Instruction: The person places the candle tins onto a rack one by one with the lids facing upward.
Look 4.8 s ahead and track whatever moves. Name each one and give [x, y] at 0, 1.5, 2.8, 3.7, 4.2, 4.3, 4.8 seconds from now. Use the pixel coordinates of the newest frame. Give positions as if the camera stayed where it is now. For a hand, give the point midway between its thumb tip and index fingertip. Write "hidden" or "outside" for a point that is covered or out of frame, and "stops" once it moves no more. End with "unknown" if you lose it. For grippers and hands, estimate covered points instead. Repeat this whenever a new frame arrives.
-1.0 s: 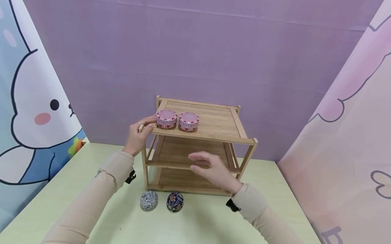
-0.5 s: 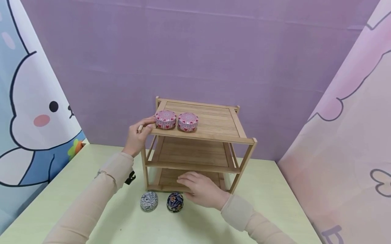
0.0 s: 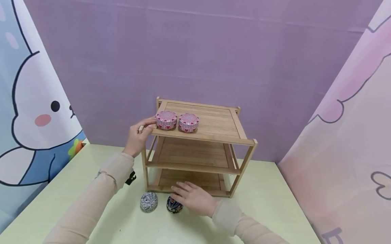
dark blue patterned candle tin: [174, 204] [174, 201] [178, 193] [182, 186] [184, 183] stops
right hand: [177, 200] [167, 206] [173, 192] [176, 186] [178, 184] stops

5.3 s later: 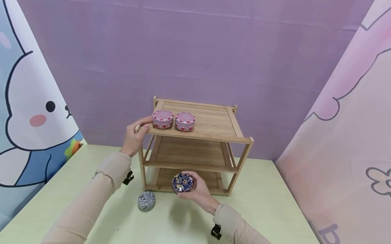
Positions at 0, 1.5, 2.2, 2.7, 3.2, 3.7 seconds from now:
dark blue patterned candle tin: [183, 184] [207, 146] [215, 127] [213, 120] [211, 118] hidden
right hand: [178, 184] [201, 145] [210, 123] [208, 116] [205, 116] unknown

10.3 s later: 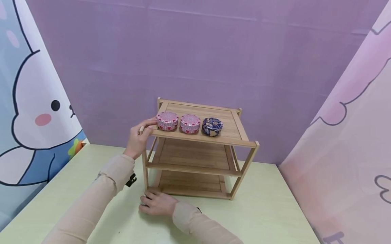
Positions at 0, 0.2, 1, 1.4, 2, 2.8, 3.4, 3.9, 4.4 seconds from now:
gray and white patterned candle tin: hidden hidden [166, 192] [170, 190] [173, 189] [178, 189] [186, 184] [197, 173] [219, 152]
right hand: [143, 206] [146, 203] [163, 192] [164, 193] [168, 192] [171, 191] [178, 185] [189, 173] [212, 151]

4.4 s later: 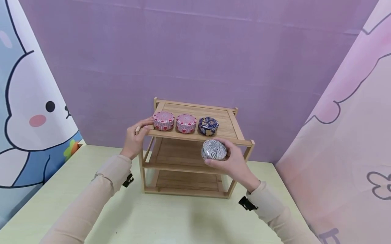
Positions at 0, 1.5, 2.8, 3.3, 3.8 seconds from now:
gray and white patterned candle tin: [214, 151] [236, 122] [231, 129] [231, 129] hidden
right hand: [208, 150] [230, 120] [225, 125] [226, 125] unknown

